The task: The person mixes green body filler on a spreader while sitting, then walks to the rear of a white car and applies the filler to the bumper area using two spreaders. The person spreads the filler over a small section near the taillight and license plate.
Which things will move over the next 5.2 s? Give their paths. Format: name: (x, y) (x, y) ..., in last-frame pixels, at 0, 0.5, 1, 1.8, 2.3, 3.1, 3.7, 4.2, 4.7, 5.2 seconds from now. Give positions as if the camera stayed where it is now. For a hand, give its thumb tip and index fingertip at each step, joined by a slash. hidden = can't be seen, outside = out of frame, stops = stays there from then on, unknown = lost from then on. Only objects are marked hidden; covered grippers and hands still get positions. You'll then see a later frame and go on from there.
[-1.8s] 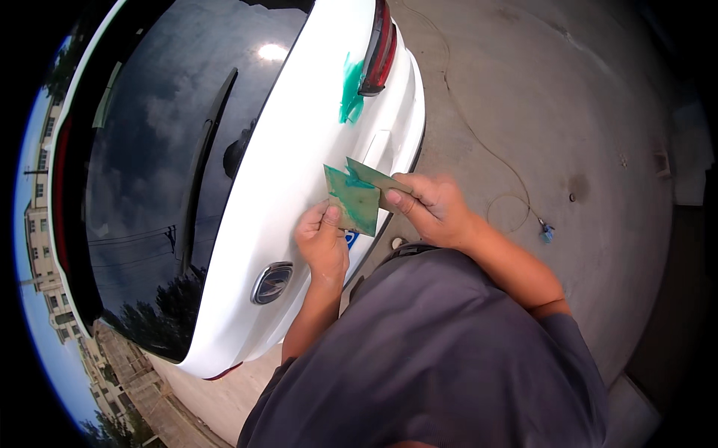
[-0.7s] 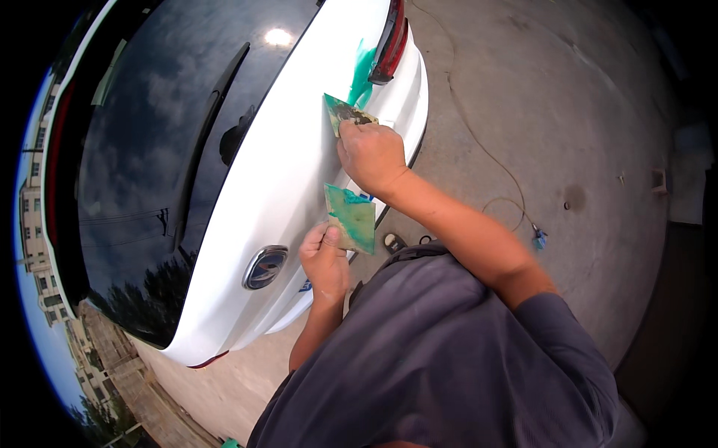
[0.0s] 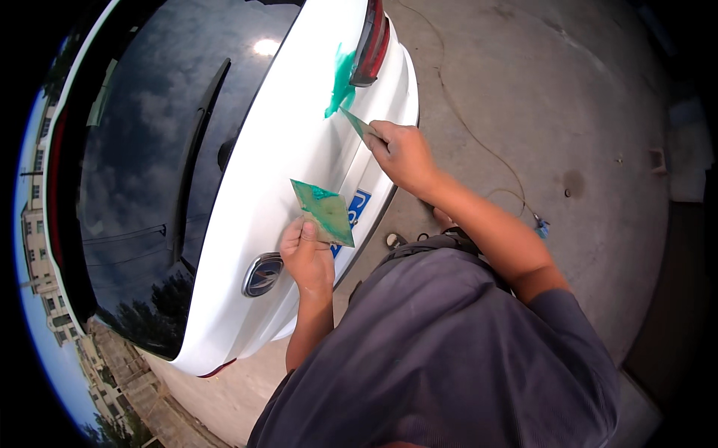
flat spreader smeared with green filler: (324, 213) (334, 218) (340, 211) (341, 205) (335, 188) (345, 206) (340, 207) (342, 204) stops
flat spreader smeared with green filler: (360, 127) (355, 79) (368, 113) (347, 131) (393, 140) (367, 92) stops
left hand: (307, 224)/(311, 212) (316, 231)/(319, 218) (322, 221)/(327, 211) (323, 214)/(329, 205) (322, 197)/(327, 189) (330, 221)/(333, 213) (324, 221)/(327, 213) (326, 218)/(330, 210) (329, 218)/(331, 209) (330, 213)/(333, 207)
right hand: (371, 139)/(373, 140) (372, 104)/(362, 102) (376, 131)/(379, 132) (354, 144)/(361, 146) (392, 130)/(390, 137) (372, 98)/(383, 102) (369, 92)/(382, 95) (372, 94)/(382, 98) (371, 102)/(378, 102) (374, 102)/(380, 103)

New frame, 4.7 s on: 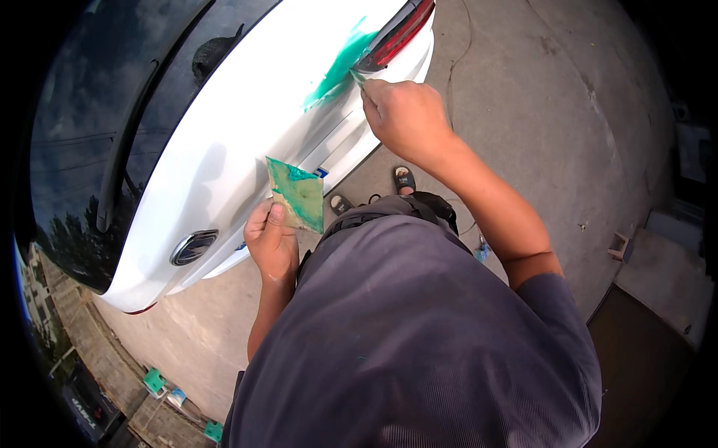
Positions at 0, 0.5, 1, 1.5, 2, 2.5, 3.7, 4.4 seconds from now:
flat spreader smeared with green filler: (296, 195) (298, 193) (299, 192) (300, 188) (301, 189) (320, 181) (286, 204) (293, 199)
flat spreader smeared with green filler: (362, 83) (365, 83) (362, 86) (369, 84) (370, 89) (377, 157) (335, 115) (346, 121)
left hand: (275, 208)/(280, 196) (277, 204)/(283, 196) (277, 204)/(283, 193) (279, 199)/(286, 190) (281, 200)/(287, 191) (294, 190)/(299, 179) (268, 211)/(275, 198) (274, 205)/(285, 195)
right hand: (370, 99)/(378, 100) (373, 99)/(380, 101) (367, 106)/(376, 109) (376, 98)/(383, 101) (374, 110)/(379, 111) (390, 169)/(394, 162) (361, 107)/(341, 103) (371, 109)/(348, 106)

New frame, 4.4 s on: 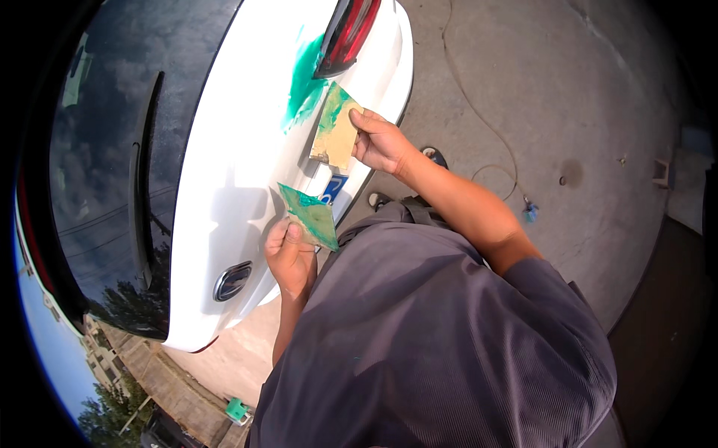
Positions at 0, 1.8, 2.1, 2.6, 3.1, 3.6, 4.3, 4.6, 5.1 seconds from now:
flat spreader smeared with green filler: (309, 216) (308, 219) (340, 227) (374, 209) (424, 202) (428, 204) (425, 218) (421, 222) (422, 226)
flat spreader smeared with green filler: (337, 127) (330, 219) (379, 227) (456, 118) (359, 28) (339, 38) (337, 45) stops
left hand: (292, 227)/(300, 214) (290, 227)/(298, 215) (317, 223)/(333, 218) (363, 219)/(371, 212) (417, 221)/(419, 208) (420, 226)/(420, 215) (419, 238)/(420, 227) (416, 241)/(417, 229) (416, 244)/(417, 232)
right hand: (355, 107)/(334, 111) (348, 228)/(349, 220) (375, 201)/(367, 196) (464, 111)/(453, 112) (390, 11)/(387, 18) (372, 16)/(358, 27) (367, 23)/(353, 34) (365, 22)/(352, 33) (359, 25)/(352, 32)

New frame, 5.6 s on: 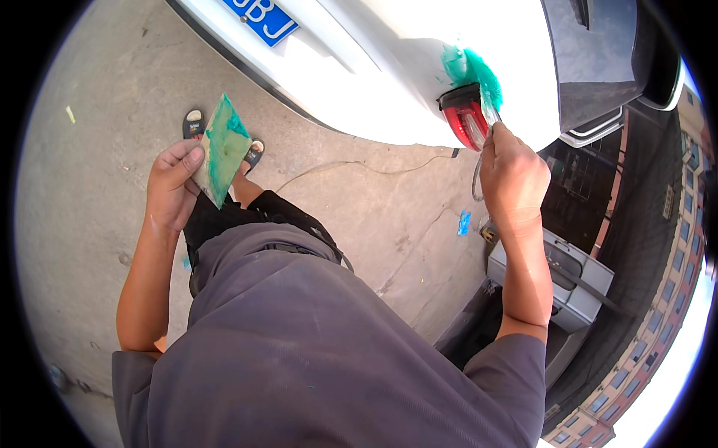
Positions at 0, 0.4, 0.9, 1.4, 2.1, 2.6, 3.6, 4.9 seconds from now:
flat spreader smeared with green filler: (222, 151) (222, 150) (224, 148) (227, 145) (227, 141) (228, 141) (239, 142) (387, 178)
flat spreader smeared with green filler: (489, 110) (490, 111) (494, 113) (495, 117) (505, 135) (489, 117) (497, 129) (533, 123)
left hand: (198, 146)/(210, 144) (197, 145)/(209, 143) (198, 143)/(210, 142) (201, 141)/(213, 140) (201, 137)/(213, 137) (202, 137)/(215, 134) (213, 137)/(226, 135) (365, 176)/(374, 173)
right hand: (494, 138)/(499, 145) (495, 135)/(501, 147) (496, 141)/(501, 151) (500, 145)/(504, 154) (512, 162)/(514, 174) (492, 146)/(497, 152) (499, 153)/(501, 164) (541, 129)/(544, 123)

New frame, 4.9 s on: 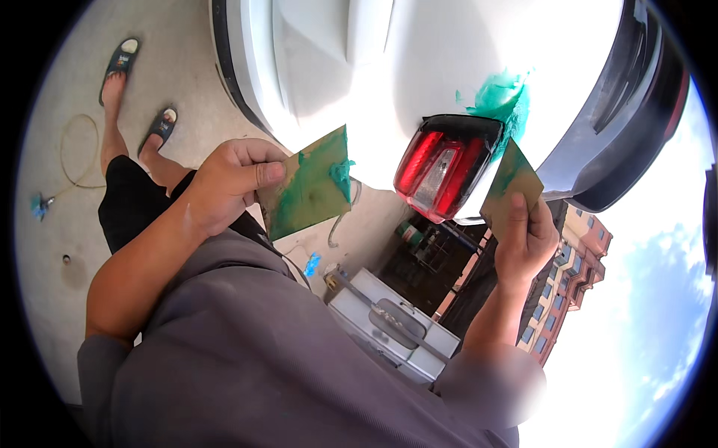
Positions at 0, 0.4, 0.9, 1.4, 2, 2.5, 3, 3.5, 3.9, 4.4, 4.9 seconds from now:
flat spreader smeared with green filler: (307, 184) (305, 185) (296, 182) (294, 184) (382, 246) (345, 196) (339, 189) (332, 190) (326, 191) (319, 186) (312, 185)
flat spreader smeared with green filler: (512, 187) (508, 182) (502, 180) (492, 192) (474, 271) (509, 179) (511, 172) (519, 171) (521, 169) (531, 171) (518, 165)
left hand: (282, 169)/(290, 171) (277, 169)/(289, 170) (267, 163)/(277, 164) (265, 165)/(275, 165) (359, 216)/(364, 214) (320, 173)/(326, 177) (316, 167)/(317, 172) (309, 171)/(317, 172) (304, 172)/(311, 172) (295, 168)/(301, 169) (290, 166)/(295, 168)
right hand: (522, 195)/(520, 191) (517, 189)/(514, 189) (511, 186)/(505, 194) (500, 191)/(496, 203) (486, 269)/(468, 237) (521, 190)/(519, 179) (525, 181)/(519, 169) (531, 178)/(526, 169) (536, 175)/(529, 164) (544, 175)/(540, 163) (532, 170)/(528, 160)

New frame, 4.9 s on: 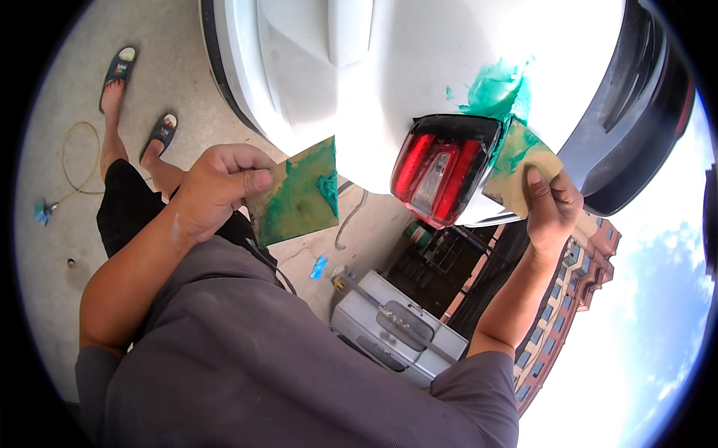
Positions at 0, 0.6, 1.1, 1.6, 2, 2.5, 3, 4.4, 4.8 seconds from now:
flat spreader smeared with green filler: (295, 194) (290, 191) (287, 190) (286, 186) (284, 182) (285, 181) (282, 180) (246, 180) (264, 216)
flat spreader smeared with green filler: (521, 167) (521, 172) (525, 178) (522, 184) (523, 182) (515, 196) (497, 205) (319, 241) (258, 290)
left hand: (270, 174)/(278, 176) (264, 175)/(272, 176) (262, 172)/(270, 173) (259, 167)/(267, 168) (257, 165)/(265, 164) (255, 162)/(263, 164) (253, 162)/(262, 162) (220, 151)/(223, 151) (228, 218)/(226, 202)
right hand: (536, 172)/(532, 160) (534, 177)/(530, 168) (538, 183)/(532, 173) (532, 190)/(528, 184) (533, 189)/(530, 180) (525, 202)/(523, 190) (507, 202)/(503, 204) (339, 245)/(324, 231) (278, 305)/(268, 276)

